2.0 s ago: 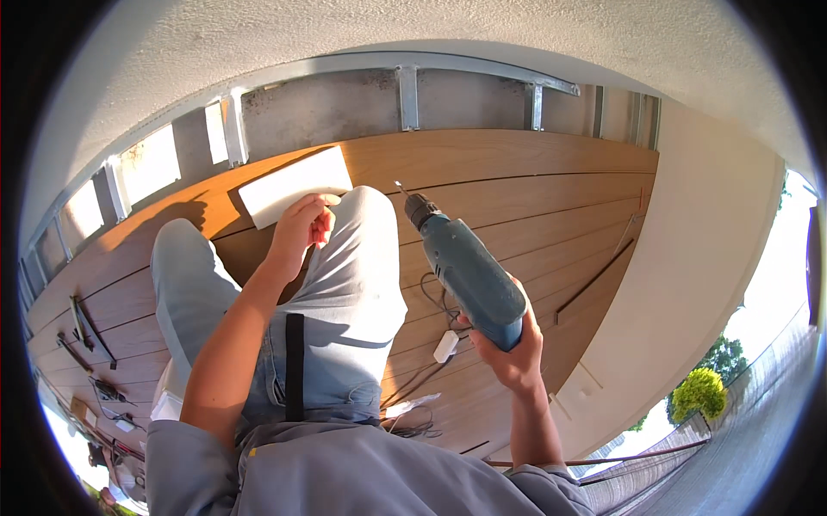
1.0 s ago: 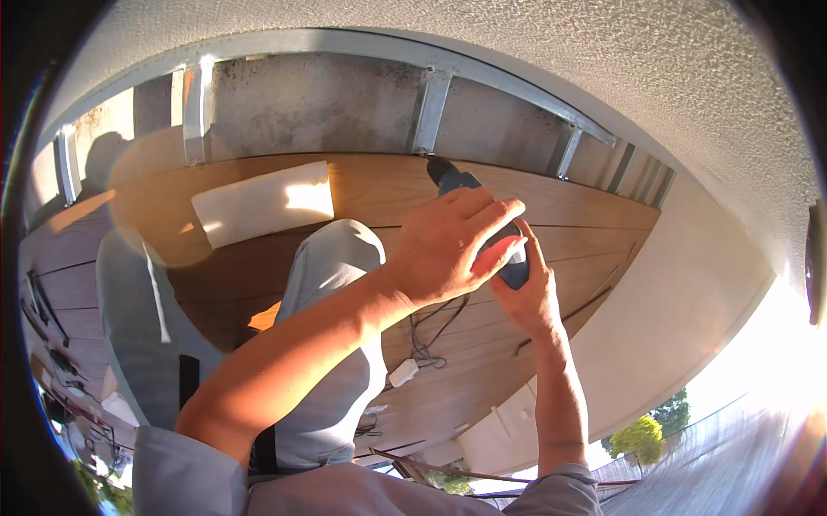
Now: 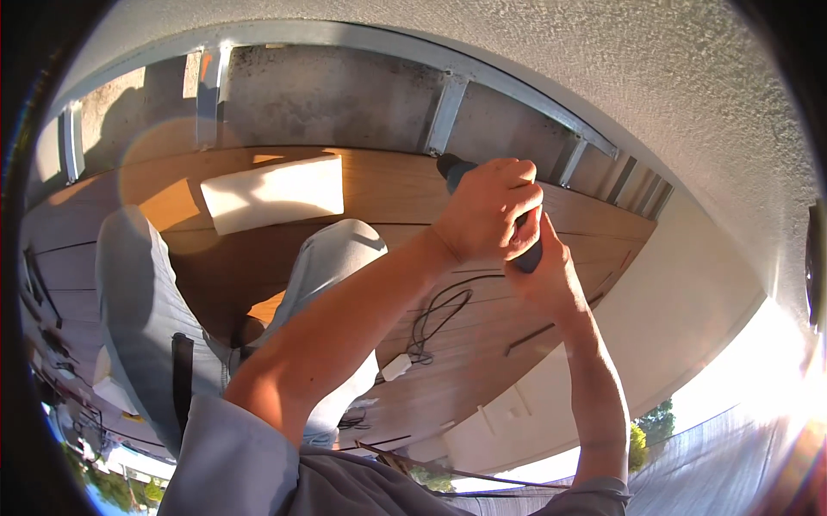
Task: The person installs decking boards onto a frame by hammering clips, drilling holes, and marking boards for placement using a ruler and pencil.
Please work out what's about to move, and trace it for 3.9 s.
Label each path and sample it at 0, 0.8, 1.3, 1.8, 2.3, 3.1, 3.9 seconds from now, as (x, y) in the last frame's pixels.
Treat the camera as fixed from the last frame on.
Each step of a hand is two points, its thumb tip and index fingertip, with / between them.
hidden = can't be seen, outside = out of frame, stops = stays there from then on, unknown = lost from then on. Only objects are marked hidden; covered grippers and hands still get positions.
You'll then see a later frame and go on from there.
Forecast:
blue electric drill: (491, 209) (492, 204) (490, 205) (482, 207) (501, 213) (310, 322) (260, 288)
left hand: (530, 214)/(521, 212) (526, 200)/(517, 199) (526, 200)/(517, 198) (510, 215)/(504, 209) (483, 195)/(476, 191) (197, 181)/(202, 197) (201, 170)/(215, 187)
right hand: (509, 259)/(520, 208) (514, 253)/(520, 197) (513, 252)/(520, 193) (507, 256)/(512, 195) (517, 255)/(525, 198) (332, 409)/(334, 354) (281, 378)/(289, 292)

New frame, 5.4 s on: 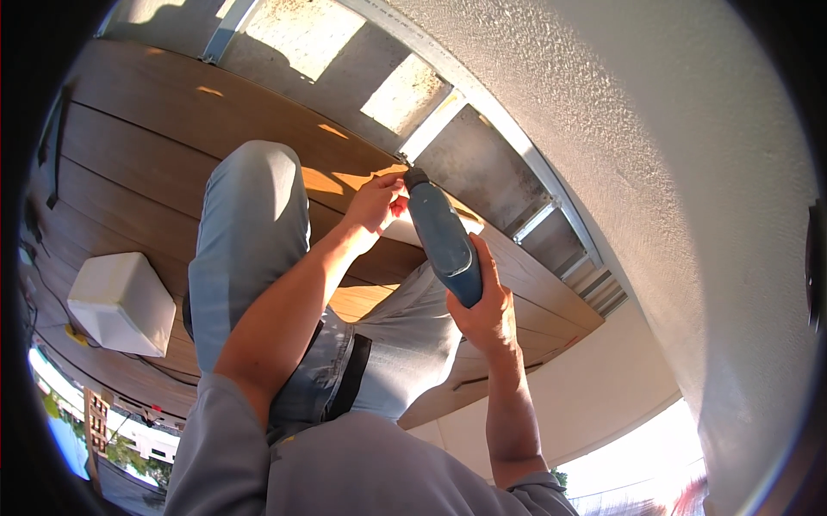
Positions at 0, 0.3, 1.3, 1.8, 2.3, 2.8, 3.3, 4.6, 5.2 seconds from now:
blue electric drill: (443, 239) (441, 236) (441, 219) (443, 221) (441, 214) (446, 215) (488, 372) (252, 498) (197, 478)
left hand: (403, 182)/(410, 186) (404, 184)/(414, 187) (469, 256)/(459, 233) (469, 256)/(465, 231) (468, 249)/(467, 224) (471, 241)/(471, 207) (257, 185)/(274, 181) (113, 418)/(126, 425) (86, 402)/(100, 408)
right hand: (456, 293)/(478, 234) (466, 288)/(469, 230) (457, 280)/(478, 224) (456, 277)/(477, 221) (457, 269)/(477, 213) (463, 256)/(482, 203) (467, 415)/(497, 386) outside/(266, 500) (239, 509)/(221, 502)

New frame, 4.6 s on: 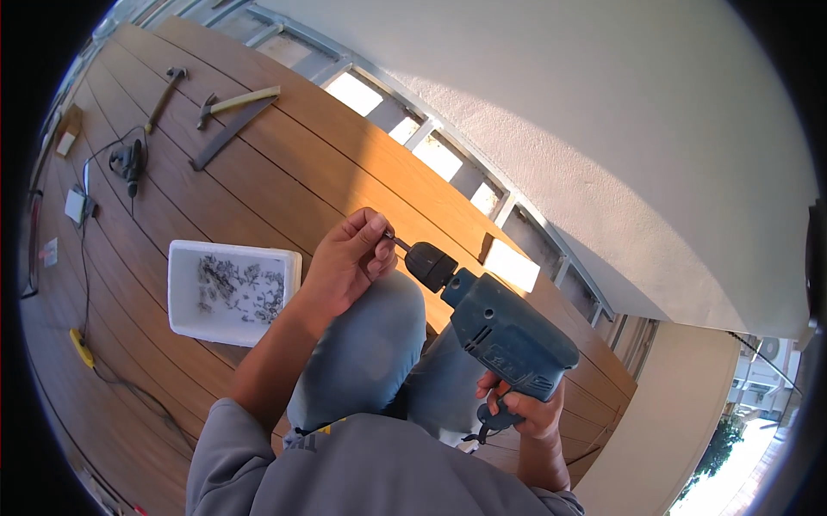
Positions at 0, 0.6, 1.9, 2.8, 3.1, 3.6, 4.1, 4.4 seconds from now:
blue electric drill: (501, 329) (437, 314) (459, 174) (443, 165) (443, 167) (435, 134) stops
left hand: (375, 216)/(379, 234) (318, 203)/(322, 226) (409, 167)/(419, 169) (417, 158)/(424, 163) (415, 166)/(423, 168) (452, 114)/(448, 116) (449, 115)/(448, 116) (446, 118)/(443, 119)
right hand: (510, 396)/(503, 360) (466, 394)/(483, 311) (481, 204)/(479, 165) (468, 174)/(453, 144) (480, 164)/(448, 144) (458, 157)/(454, 141) (458, 158)/(455, 137) (458, 157)/(451, 134)

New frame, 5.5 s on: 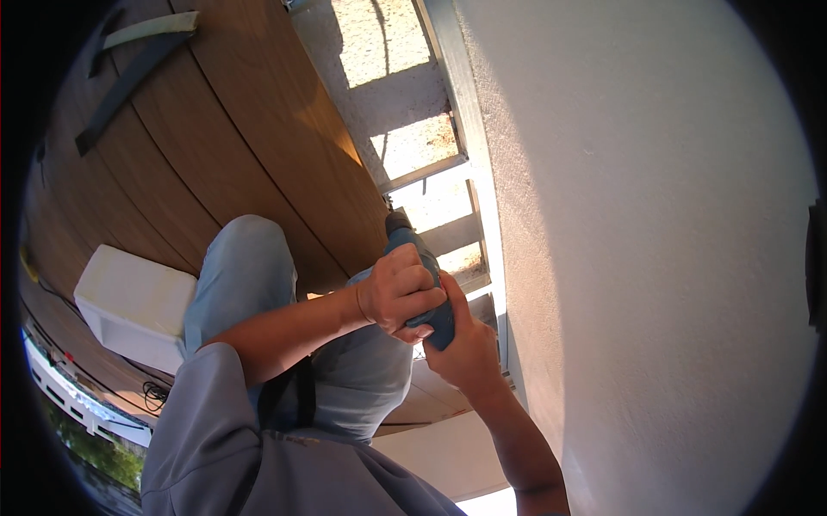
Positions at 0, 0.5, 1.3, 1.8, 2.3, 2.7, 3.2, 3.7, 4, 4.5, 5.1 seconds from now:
blue electric drill: (419, 276) (423, 271) (437, 265) (446, 365) (425, 396) (423, 416) (401, 463) (318, 500) (320, 496) (307, 469) (261, 487)
left hand: (435, 326)/(441, 295) (435, 311)/(440, 280) (363, 249)/(369, 241) (220, 322)/(227, 313) (206, 352)/(222, 353) (209, 347)/(221, 341) (221, 367)/(230, 357) (225, 379)/(242, 375) (238, 384)/(253, 382) (236, 371)/(249, 369) (177, 310)/(190, 321)
right hand: (425, 333)/(446, 275) (429, 323)/(447, 265) (453, 312)/(466, 254) (425, 384)/(455, 363) (403, 410)/(428, 393) (402, 429)/(426, 413) (379, 477)/(407, 458) (321, 511)/(329, 493) (322, 510)/(333, 489) (327, 480)/(335, 479) (279, 485)/(283, 486)

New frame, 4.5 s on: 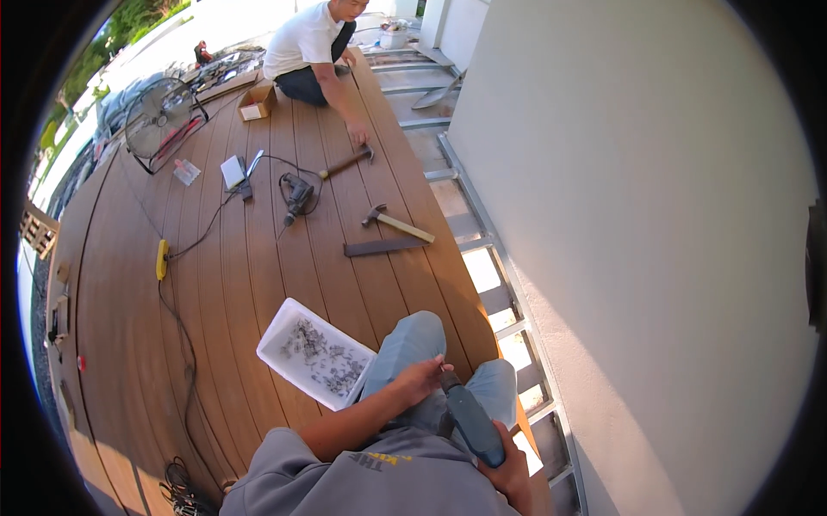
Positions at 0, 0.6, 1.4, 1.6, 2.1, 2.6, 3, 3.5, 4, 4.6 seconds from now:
blue electric drill: (473, 421) (446, 405) (453, 392) (440, 382) (455, 331) (484, 270) (481, 257) (481, 250) (478, 244) (479, 237)
left hand: (439, 356)/(443, 362) (401, 333)/(408, 339) (425, 328)/(433, 337) (412, 330)/(421, 337) (410, 304)/(419, 310) (459, 250)/(458, 255) (480, 247)/(481, 246) (486, 238)/(486, 237) (488, 234)/(489, 232) (488, 225)/(487, 227)
right hand: (478, 461)/(497, 419) (443, 441)/(468, 398) (452, 438)/(477, 395) (443, 427)/(465, 385) (465, 366)/(476, 330) (490, 292)/(499, 269) (483, 284)/(492, 265) (488, 278)/(494, 261) (482, 262)/(493, 252) (486, 252)/(494, 243)

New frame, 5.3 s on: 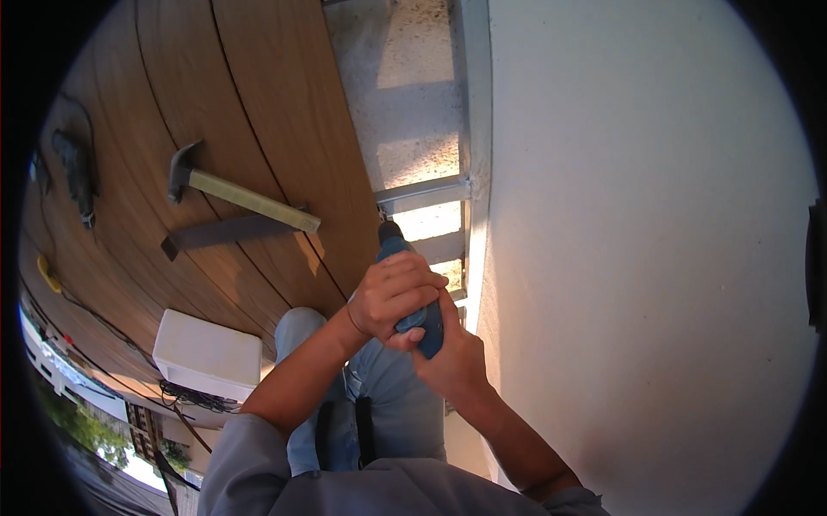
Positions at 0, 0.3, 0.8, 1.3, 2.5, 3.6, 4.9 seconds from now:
blue electric drill: (412, 288) (411, 289) (402, 288) (404, 271) (422, 253) hidden (388, 398)
white plastic tub of clips: (207, 356) (207, 356) (207, 356) (207, 356) (207, 356) (146, 314) (144, 268)
left hand: (429, 328)/(435, 293) (427, 332)/(434, 296) (414, 323)/(421, 286) (312, 163)/(278, 118) (274, 166)/(258, 131) (178, 303)/(164, 298) (159, 261)/(157, 251)
right hand: (409, 340)/(442, 284) (409, 342)/(443, 286) (408, 335)/(433, 277) (413, 326)/(434, 271) (421, 284)/(433, 252) (411, 391)/(423, 378) (377, 409)/(399, 399)

